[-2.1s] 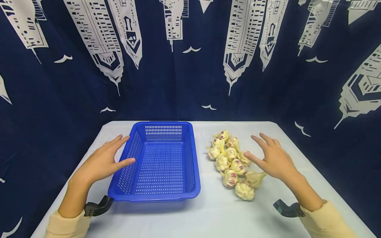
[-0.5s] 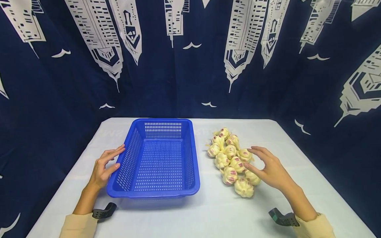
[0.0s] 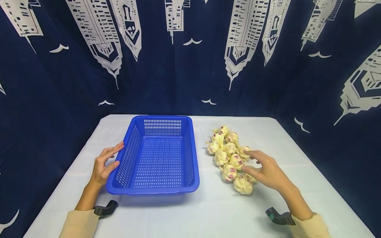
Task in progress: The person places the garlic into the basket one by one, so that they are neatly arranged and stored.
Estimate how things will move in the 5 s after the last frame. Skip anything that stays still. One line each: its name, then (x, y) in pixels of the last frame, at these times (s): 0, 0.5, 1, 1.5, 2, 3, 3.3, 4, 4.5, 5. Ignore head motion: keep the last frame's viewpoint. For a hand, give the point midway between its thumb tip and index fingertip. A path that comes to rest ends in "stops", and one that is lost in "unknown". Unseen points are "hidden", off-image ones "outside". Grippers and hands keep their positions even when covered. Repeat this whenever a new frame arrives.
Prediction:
white garlic bulb with purple streaks: (243, 186) (243, 186) (243, 186) (243, 186) (242, 189) (248, 186) (246, 178) (239, 166) (231, 157) (219, 147)
right hand: (247, 161) (245, 174) (249, 174) (247, 179) (245, 178) (250, 177) (249, 174) (244, 166) (235, 158) (223, 150)

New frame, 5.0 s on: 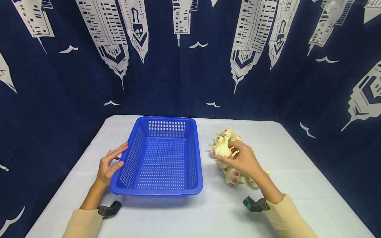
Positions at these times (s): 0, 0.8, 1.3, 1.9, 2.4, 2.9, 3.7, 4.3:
white garlic bulb with purple streaks: (223, 150) (209, 135) (191, 132) (174, 129) (163, 129) (155, 133) (154, 137) (152, 139)
right hand: (227, 153) (212, 137) (195, 134) (178, 130) (167, 133) (159, 135) (160, 140) (158, 141)

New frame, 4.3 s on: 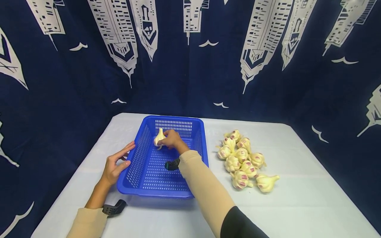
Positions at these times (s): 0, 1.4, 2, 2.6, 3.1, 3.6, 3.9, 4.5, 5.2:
right hand: (164, 141) (167, 131) (168, 126) (176, 125) (177, 130) (188, 133) (195, 135) (207, 139) (227, 148)

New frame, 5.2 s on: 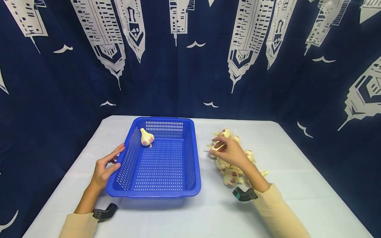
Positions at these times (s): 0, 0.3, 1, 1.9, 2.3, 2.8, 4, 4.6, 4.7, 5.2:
white garlic bulb with purple streaks: (231, 177) (231, 177) (231, 177) (229, 179) (228, 177) (224, 168) (214, 154) (203, 147) (200, 146) (190, 143)
right hand: (216, 147) (227, 153) (234, 170) (232, 179) (230, 178) (223, 169) (216, 155) (205, 149) (202, 148) (193, 145)

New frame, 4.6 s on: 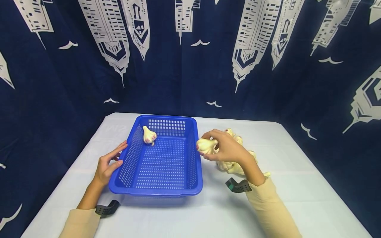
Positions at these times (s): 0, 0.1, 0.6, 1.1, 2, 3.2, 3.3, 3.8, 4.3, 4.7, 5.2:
white garlic bulb with purple streaks: (205, 146) (202, 146) (193, 142) (186, 139) (172, 129) (161, 125) (160, 126) (162, 130) (162, 134) stops
right hand: (207, 148) (205, 148) (195, 144) (190, 141) (175, 131) (165, 126) (164, 126) (167, 131) (167, 135) (166, 133) (167, 130)

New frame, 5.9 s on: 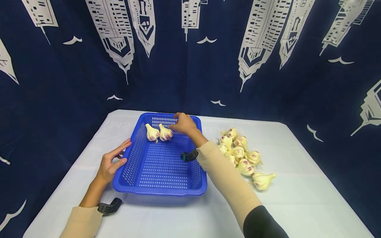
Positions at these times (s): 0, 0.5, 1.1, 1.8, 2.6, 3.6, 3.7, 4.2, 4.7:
right hand: (176, 123) (178, 121) (185, 124) (198, 130) (216, 138) (232, 155) (232, 156) (232, 161) (231, 161)

